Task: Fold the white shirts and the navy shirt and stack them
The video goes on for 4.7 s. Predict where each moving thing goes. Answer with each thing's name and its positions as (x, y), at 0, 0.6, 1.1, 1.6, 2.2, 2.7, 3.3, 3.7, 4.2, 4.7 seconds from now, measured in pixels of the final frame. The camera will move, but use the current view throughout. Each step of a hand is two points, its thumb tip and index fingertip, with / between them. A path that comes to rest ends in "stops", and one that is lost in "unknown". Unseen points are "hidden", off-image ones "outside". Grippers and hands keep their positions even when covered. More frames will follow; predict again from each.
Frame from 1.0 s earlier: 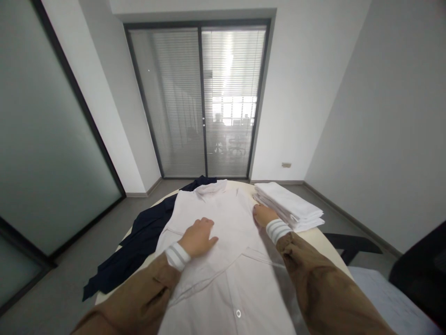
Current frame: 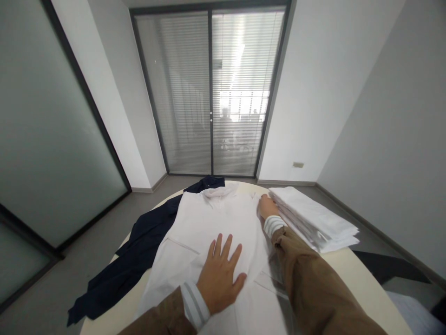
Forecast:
white button-up shirt: (215, 249) (214, 251) (216, 252) (224, 259) (231, 269) (230, 269) (231, 269) (231, 272) (227, 273) (226, 276)
left hand: (244, 276)/(242, 246) (243, 277)/(240, 247) (243, 279)/(238, 247) (212, 247)/(213, 235) (211, 246)/(212, 244) (209, 246)/(211, 245) (210, 246)/(212, 243) (199, 247)/(198, 243) (173, 231)/(173, 231) (175, 229)/(170, 234)
right hand: (262, 200)/(262, 200) (255, 201)/(255, 200) (246, 208)/(248, 199) (249, 221)/(257, 209) (278, 223)/(279, 223) (284, 228)/(282, 225) (267, 232)/(268, 221) (263, 233)/(267, 220) (268, 235)/(270, 221) (235, 247)/(235, 230)

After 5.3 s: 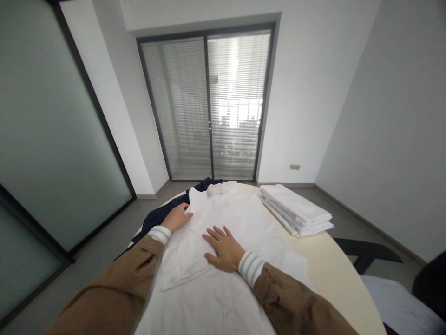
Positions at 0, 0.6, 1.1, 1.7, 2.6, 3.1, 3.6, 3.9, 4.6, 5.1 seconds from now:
white button-up shirt: (223, 253) (223, 251) (216, 244) (215, 244) (216, 247) (221, 248) (226, 249) (226, 252) (229, 251) (230, 252)
left hand: (190, 213)/(189, 208) (182, 215)/(181, 216) (183, 213)/(186, 210) (199, 214)/(202, 210) (202, 239)/(198, 243) (217, 237)/(210, 247) (222, 240)/(214, 248) (222, 240)/(216, 247) (216, 282)/(220, 294) (222, 293)/(226, 296)
right hand: (206, 257)/(203, 235) (200, 252)/(201, 231) (195, 215)/(198, 205) (201, 205)/(200, 205) (203, 214)/(209, 202) (207, 216)/(211, 204) (211, 223)/(215, 210) (213, 229)/(216, 215) (215, 228)/(216, 215) (221, 231)/(218, 214)

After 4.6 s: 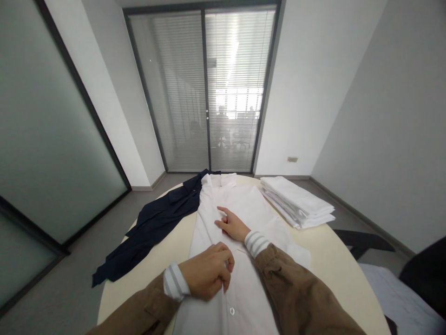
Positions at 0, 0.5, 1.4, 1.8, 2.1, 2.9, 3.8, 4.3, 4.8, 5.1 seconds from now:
white button-up shirt: (231, 247) (232, 247) (229, 244) (229, 234) (226, 230) (223, 229) (226, 231) (233, 243) (236, 249) (236, 250)
left hand: (218, 280)/(223, 293) (225, 291)/(229, 294) (216, 241)/(214, 221) (218, 250)/(216, 226) (218, 248)/(216, 225) (222, 259)/(228, 232) (225, 265)/(226, 231) (225, 260)/(228, 232) unknown
right hand: (216, 222)/(216, 208) (221, 224)/(218, 207) (217, 220)/(218, 211) (212, 190)/(212, 193) (205, 185)/(209, 181) (214, 191)/(214, 181) (207, 200)/(206, 193) (222, 213)/(219, 205) (277, 219)/(281, 221) (280, 221)/(285, 223)

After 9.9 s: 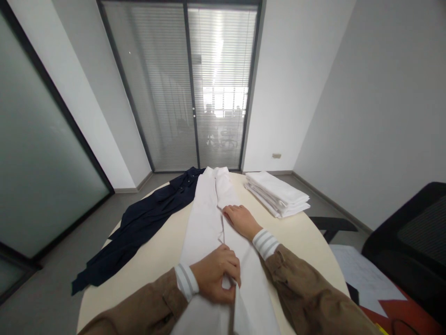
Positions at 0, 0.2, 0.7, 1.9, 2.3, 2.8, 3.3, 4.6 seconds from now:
white button-up shirt: (221, 242) (219, 242) (218, 242) (218, 243) (218, 244) (221, 252) (222, 247) (218, 233)
left hand: (234, 292)/(237, 292) (230, 301)/(233, 298) (231, 312)/(223, 299) outside (235, 286)/(235, 287) (221, 236)/(226, 230) (220, 243)/(224, 231) (220, 241)/(222, 221)
right hand: (224, 214)/(224, 214) (222, 217)/(222, 217) (220, 216)/(220, 217) (218, 231)/(214, 214) (221, 244)/(215, 222) (215, 281)/(214, 245) (244, 200)/(243, 201) (240, 178)/(238, 178)

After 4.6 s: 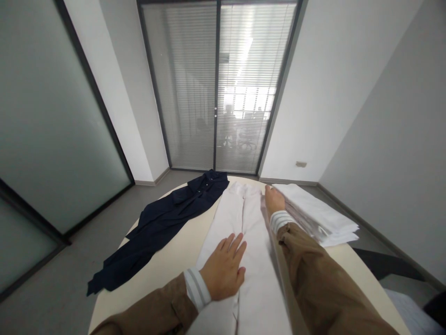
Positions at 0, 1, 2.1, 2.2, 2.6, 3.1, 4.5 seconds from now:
white button-up shirt: (240, 256) (241, 270) (243, 275) (243, 274) (243, 269) (242, 261) (247, 272)
left hand: (246, 272)/(248, 244) (245, 259)/(238, 233) (227, 229)/(229, 219) (223, 227)/(225, 218) (219, 217)/(220, 210) (224, 210)/(226, 207) (230, 205)/(221, 191)
right hand: (268, 192)/(265, 191) (246, 222)/(240, 220) (246, 253)/(247, 232) (249, 251)/(248, 235) (266, 224)/(266, 215) (260, 211)/(260, 203) (268, 210)/(266, 192)

